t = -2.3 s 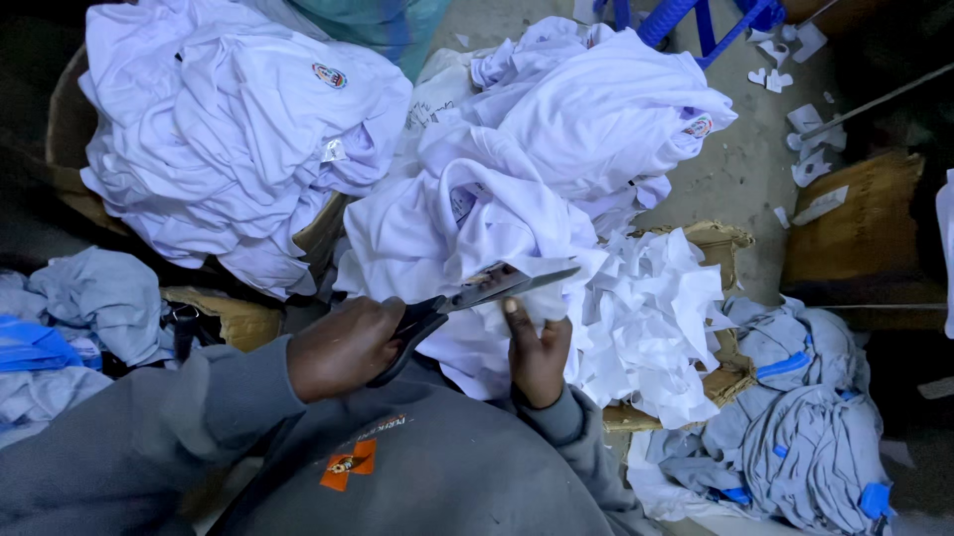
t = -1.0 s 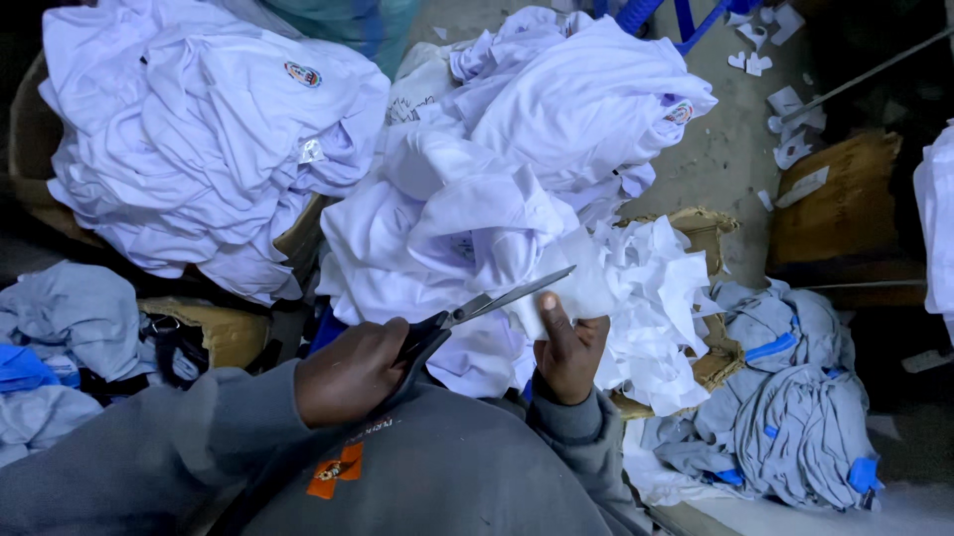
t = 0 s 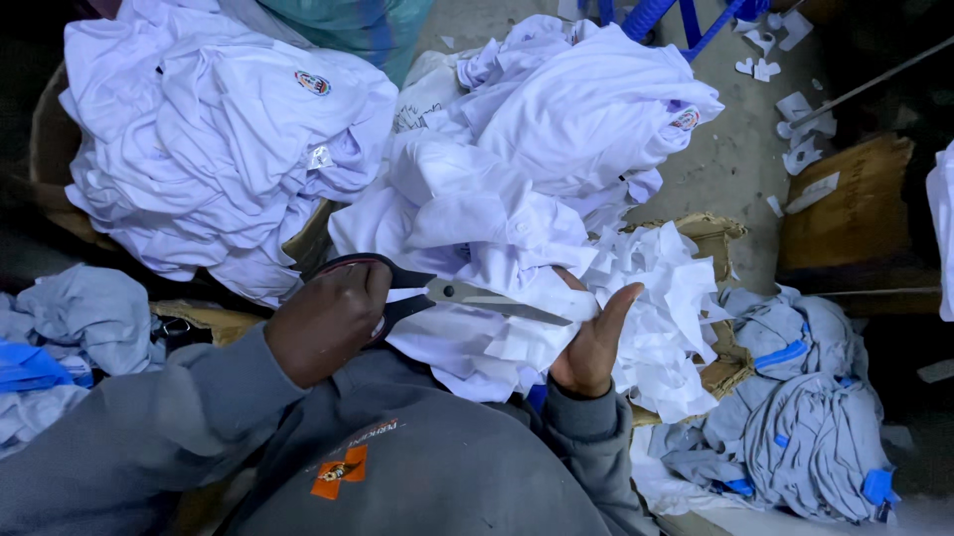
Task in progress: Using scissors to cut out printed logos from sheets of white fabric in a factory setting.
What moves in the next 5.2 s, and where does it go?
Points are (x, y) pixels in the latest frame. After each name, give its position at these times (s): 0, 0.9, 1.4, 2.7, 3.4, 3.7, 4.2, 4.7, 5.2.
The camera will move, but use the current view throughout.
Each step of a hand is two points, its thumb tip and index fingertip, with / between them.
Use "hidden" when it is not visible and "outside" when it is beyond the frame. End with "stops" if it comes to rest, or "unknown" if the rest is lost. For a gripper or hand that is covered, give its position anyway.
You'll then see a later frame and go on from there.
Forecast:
black-handled scissors: (444, 290) (453, 313) (456, 309) (460, 235) (414, 231) (388, 194) (317, 122) (439, 196) (372, 202)
white shirt with round logo: (477, 223) (483, 215) (465, 217) (525, 225) (590, 94) stops
white shirt with round logo: hidden hidden hidden hidden (486, 270) (510, 259) (455, 252) (471, 283) (496, 193)
left hand: (375, 305)/(374, 282) (402, 357)/(403, 344) (407, 353)/(404, 347) (437, 298)/(436, 294) (410, 293)/(405, 281) (409, 242)/(384, 236) (382, 197)/(373, 171) (448, 260)/(420, 242) (411, 278)/(403, 263)
right hand: (633, 283)/(538, 255) (535, 291)/(527, 292) (504, 300)/(501, 298) (509, 238)/(515, 189) (555, 228)/(559, 187) (600, 214)/(604, 203) (470, 325)/(462, 307) (478, 283)/(469, 274) (578, 135)/(600, 117)

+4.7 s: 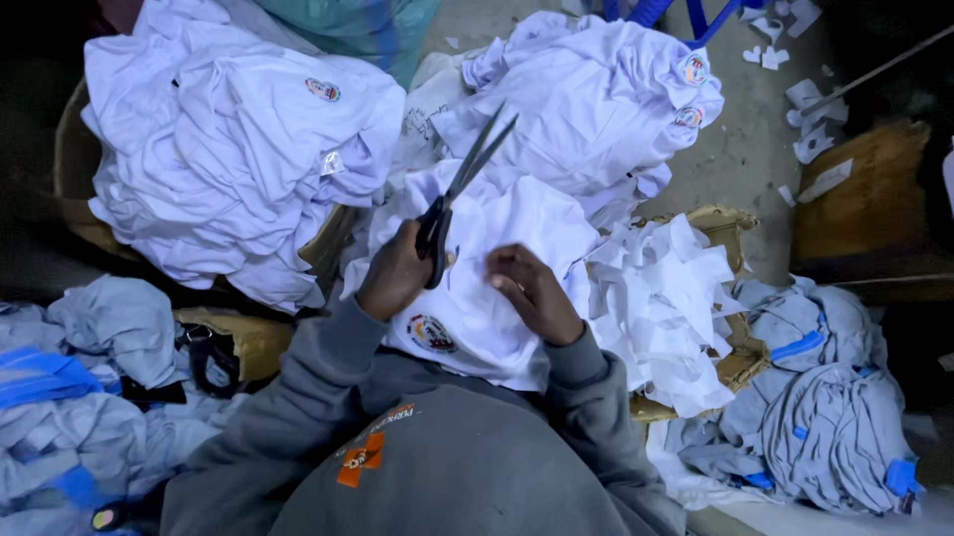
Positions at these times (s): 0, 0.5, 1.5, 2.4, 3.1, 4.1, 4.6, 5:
black-handled scissors: (449, 198) (385, 206) (557, 275) (448, 175) (467, 194) (500, 179) (457, 137) (451, 137)
white shirt with round logo: (484, 283) (507, 193) (544, 248) (559, 256) (546, 255) (546, 260) (538, 244) (541, 237)
white backing fabric scrap: hidden hidden hidden hidden (555, 267) (553, 223) (556, 207) (551, 195)
left hand: (460, 261)/(432, 244) (425, 279)/(417, 265) (545, 336)/(545, 313) (472, 222)/(460, 217) (510, 257)/(492, 237) (522, 238)/(502, 203) (506, 203)/(490, 191) (502, 201)/(488, 190)
right hand: (491, 283)/(481, 274) (586, 132)/(607, 114) (506, 297)/(499, 302) (662, 241)/(647, 224) (616, 256)/(613, 223) (576, 229)/(577, 240) (568, 281)/(601, 191) (624, 189)/(601, 191)

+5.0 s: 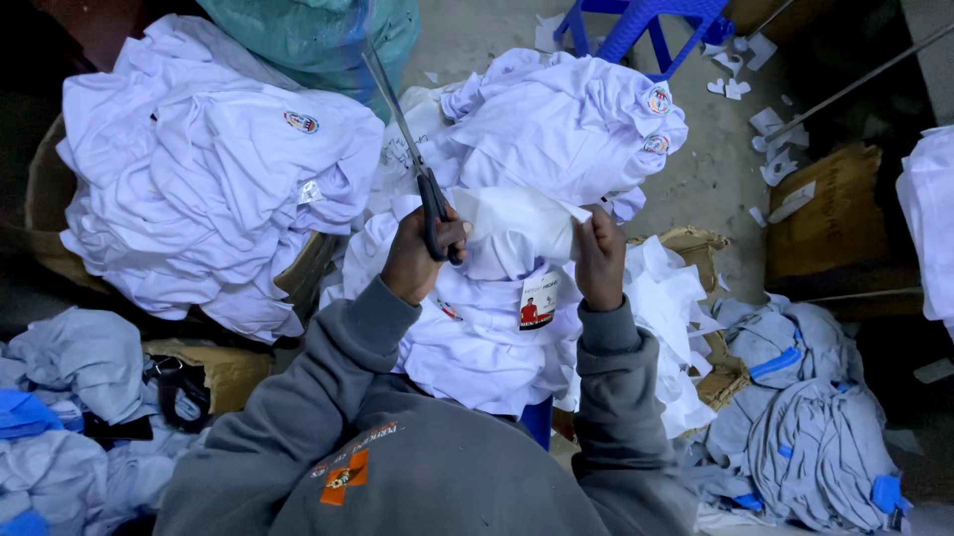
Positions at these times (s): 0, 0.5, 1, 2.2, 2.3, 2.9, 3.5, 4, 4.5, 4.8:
black-handled scissors: (420, 167) (411, 165) (407, 164) (434, 152) (411, 143) (481, 199) (462, 342) (497, 314) (499, 302) (476, 298)
white shirt with round logo: (507, 261) (501, 263) (498, 256) (511, 268) (503, 262) (726, 105) (520, 227) (516, 243) (505, 248) (499, 246)
white backing fabric scrap: (519, 220) (514, 215) (509, 206) (497, 215) (485, 201) outside (586, 220) (590, 237) (573, 260) (568, 268)
left hand: (471, 227)/(458, 216) (461, 221)/(449, 212) (457, 223)/(445, 213) (475, 238)/(467, 215) (459, 222)/(446, 201) (496, 276)/(489, 270) (439, 400)/(425, 392) (468, 361)/(462, 358) (474, 349)/(468, 353) (439, 341)/(428, 327)
right hand: (587, 214)/(566, 217) (509, 290)/(576, 201) (573, 209)/(558, 207) (519, 224)/(492, 189) (504, 205)/(499, 191) outside (584, 256)/(592, 247) (581, 276)/(584, 268) (551, 322)/(556, 311) (584, 310)/(566, 269)

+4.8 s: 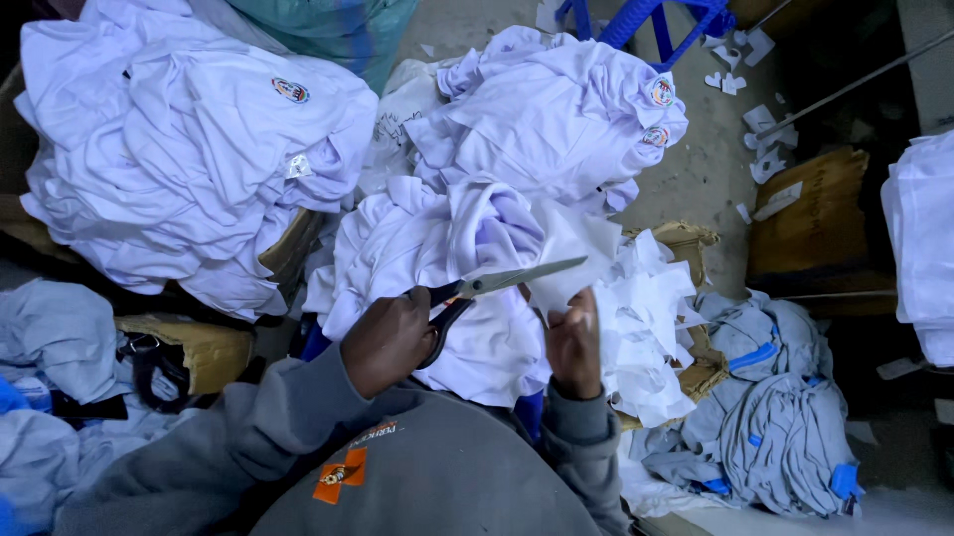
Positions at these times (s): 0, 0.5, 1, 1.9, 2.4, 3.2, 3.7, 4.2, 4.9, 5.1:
black-handled scissors: (471, 286) (466, 312) (468, 311) (438, 309) (459, 315) (465, 306) (454, 333) (472, 319) (477, 308) (473, 309)
white shirt with round logo: (499, 235) (498, 246) (491, 245) (490, 248) (506, 247) (507, 249) (515, 256) stops
white backing fabric scrap: (569, 261) (556, 271) (536, 295) (532, 299) (523, 325) (513, 338) (535, 342) (542, 329) stops
left hand: (431, 329)/(421, 314) (429, 356)/(420, 340) (431, 351)/(422, 357) (385, 330)/(376, 312) (414, 351)/(404, 347) (411, 332)/(409, 312) (398, 353)/(403, 320) (423, 348)/(414, 343) (428, 329)/(424, 321) (412, 324)/(415, 302)
right hand: (585, 305)/(567, 261) (542, 279)/(546, 255) (508, 306)/(527, 281) (556, 286)/(544, 280) (558, 298)/(548, 290) (551, 293)/(529, 284) (567, 303)/(562, 295) (557, 306)/(555, 300) (557, 304)/(539, 303) (634, 296)/(553, 277)

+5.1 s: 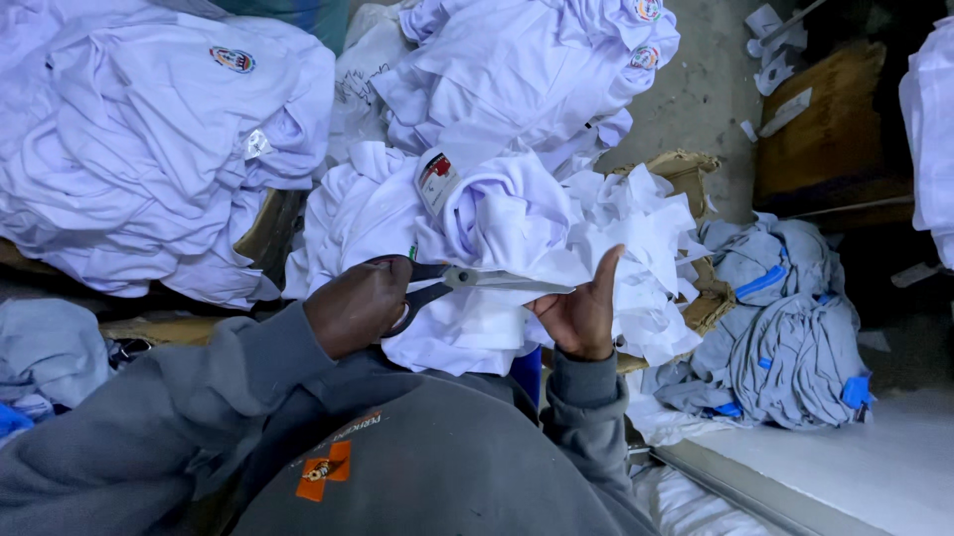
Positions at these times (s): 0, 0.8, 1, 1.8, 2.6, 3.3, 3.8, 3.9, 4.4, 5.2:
black-handled scissors: (461, 277) (476, 280) (477, 278) (474, 282) (397, 163) (484, 118) (271, 44) (278, 60) (390, 159) (429, 198)
white shirt with round logo: (499, 213) (527, 180) (514, 182) (493, 182) (469, 199) (495, 177) outside outside (546, 39) (546, 39)
white shirt with round logo: (388, 235) (388, 235) (388, 235) (388, 235) (388, 235) (388, 235) (388, 235) (388, 235) (388, 235) (419, 326)
white backing fabric scrap: (534, 290) (560, 285) (549, 284) (529, 281) (570, 292) hidden hidden hidden hidden hidden
left hand: (398, 300)/(399, 276) (433, 307)/(425, 311) (437, 316)/(427, 308) (429, 326)/(424, 325) (411, 231)/(404, 224) (493, 188)/(475, 166) (343, 119)/(319, 105) (340, 142)/(323, 126) (399, 232)/(395, 216) (443, 253)/(431, 240)
right hand: (628, 245)/(540, 234) (571, 245)/(583, 229) (552, 257)/(565, 231) (503, 278)/(510, 264) (598, 282)/(613, 265) (472, 233)/(485, 126) outside outside (513, 242)/(510, 208) (522, 297)/(522, 285)

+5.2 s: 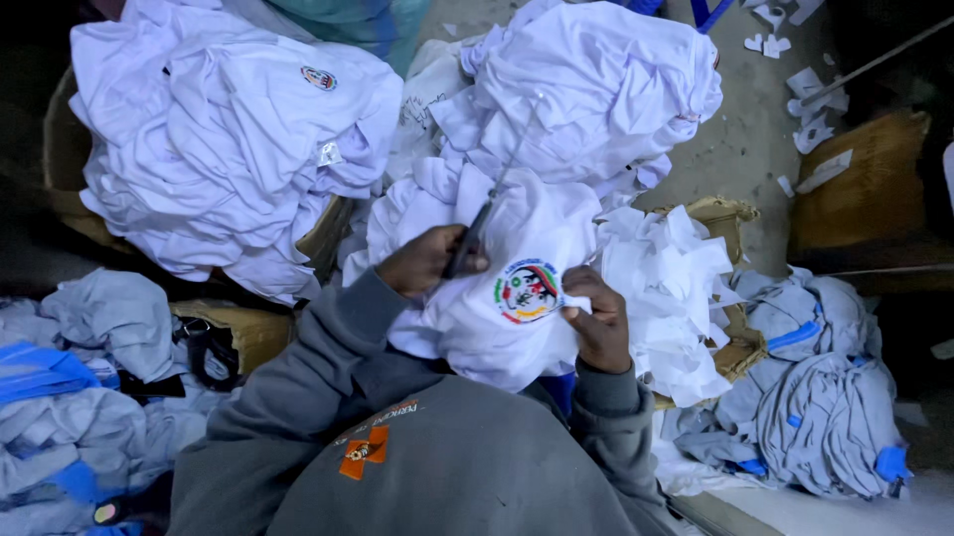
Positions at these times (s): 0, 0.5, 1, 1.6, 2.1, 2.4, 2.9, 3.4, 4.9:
black-handled scissors: (484, 211) (452, 141) (521, 209) (490, 130) (585, 281) (472, 186) (488, 196) (433, 180) (505, 166)
white shirt with round logo: (514, 290) (518, 286) (568, 273) (554, 282) (594, 257) (567, 268) (545, 282) (525, 271) (523, 279)
left hand: (492, 263)/(480, 251) (497, 210)/(481, 196) (525, 232)/(528, 238) (516, 209)/(506, 187) (549, 316)/(553, 295) (538, 241)/(516, 218) (520, 246)/(500, 227) (498, 226)/(475, 218) (539, 223)/(519, 182)
right hand: (565, 308)/(564, 298) (557, 258)/(553, 251) (578, 231)/(562, 219) (624, 285)/(594, 268) (665, 286)/(618, 264) (671, 232)/(611, 211) (677, 229)/(602, 208) (560, 249)/(570, 228) (574, 274)/(579, 252)

